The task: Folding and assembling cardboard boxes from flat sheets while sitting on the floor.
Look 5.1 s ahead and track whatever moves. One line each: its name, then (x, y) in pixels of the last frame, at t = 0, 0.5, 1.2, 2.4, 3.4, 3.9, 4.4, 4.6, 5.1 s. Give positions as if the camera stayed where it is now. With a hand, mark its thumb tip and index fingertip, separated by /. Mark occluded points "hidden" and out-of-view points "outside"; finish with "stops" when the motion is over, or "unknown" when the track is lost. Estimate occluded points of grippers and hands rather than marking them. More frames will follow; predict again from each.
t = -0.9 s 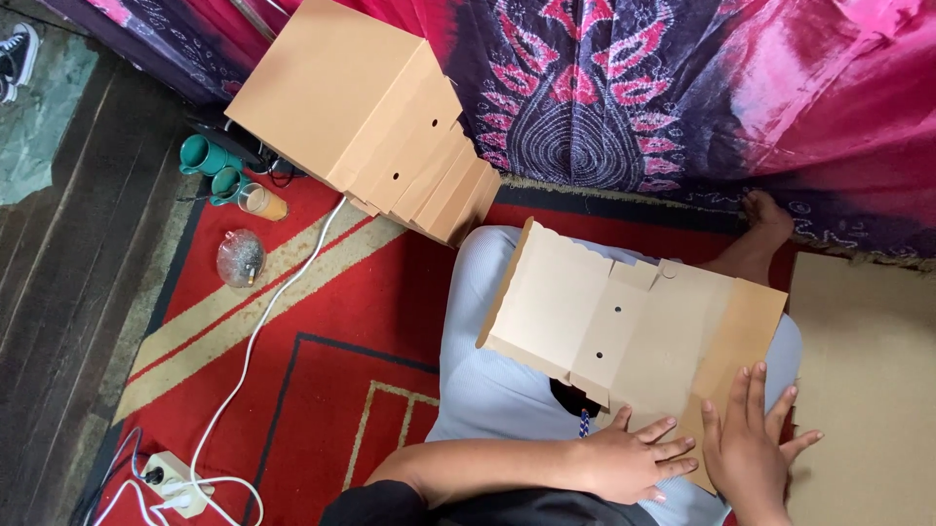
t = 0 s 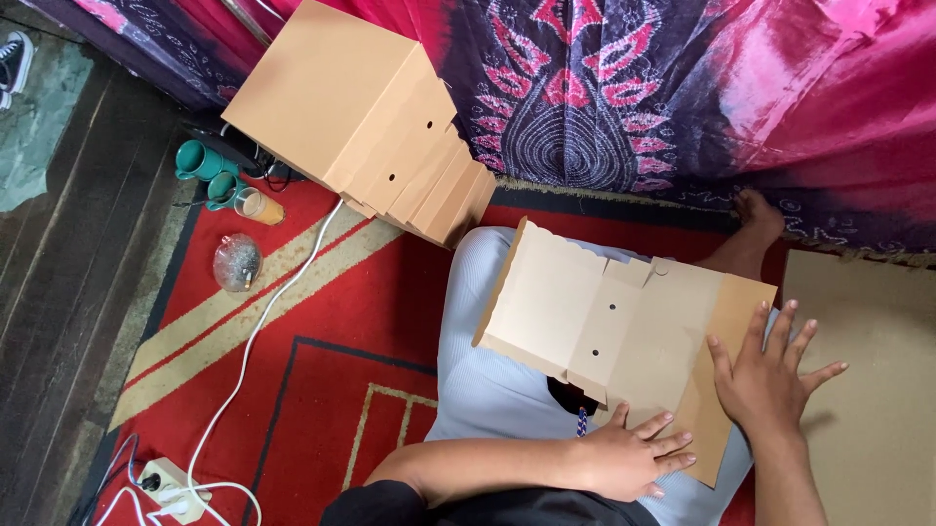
brown die-cut cardboard box sheet: (624, 333) (623, 333) (626, 336) (620, 342) (517, 342) (465, 327) (475, 325) (476, 324) (491, 322)
left hand: (663, 494)/(693, 455) (662, 494)/(692, 455) (662, 494)/(692, 458) (500, 304)/(488, 265) (384, 370)/(381, 321) (347, 367)/(333, 315) (365, 360)/(350, 311) (378, 366)/(362, 310) (426, 371)/(405, 308)
right hand: (713, 338)/(767, 306) (740, 296)/(788, 269) (710, 402)/(752, 370) (720, 352)/(745, 335) (597, 324)/(633, 267) (559, 302)/(575, 262) (501, 348)/(493, 309) (468, 367)/(459, 315) (463, 382)/(447, 282)

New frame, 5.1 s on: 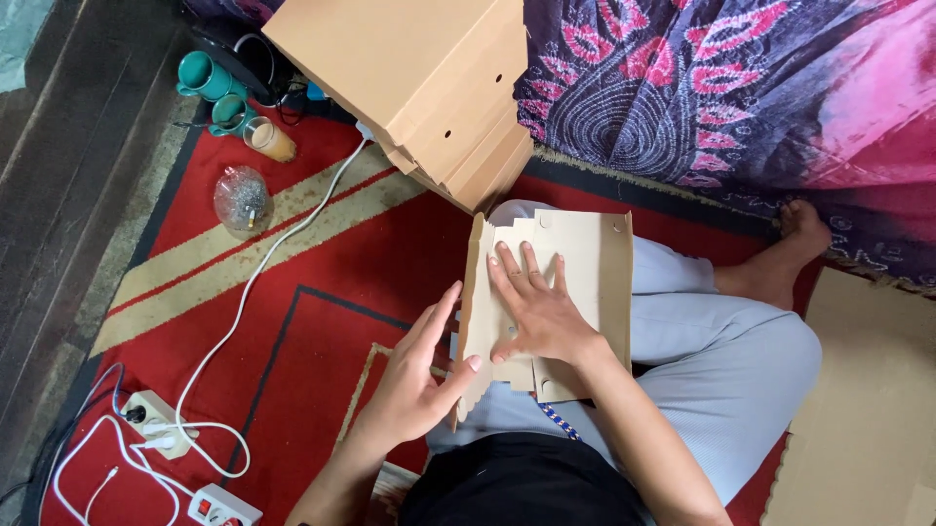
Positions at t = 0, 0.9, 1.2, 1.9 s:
brown die-cut cardboard box sheet: (538, 308) (546, 314) (558, 318) (564, 310)
left hand: (478, 357)/(458, 284) (521, 378)/(499, 293) (552, 360)/(528, 293) (561, 344)/(535, 289)
right hand: (489, 361)/(487, 256) (498, 341)/(485, 304) (531, 332)/(515, 297) (610, 287)/(603, 262)

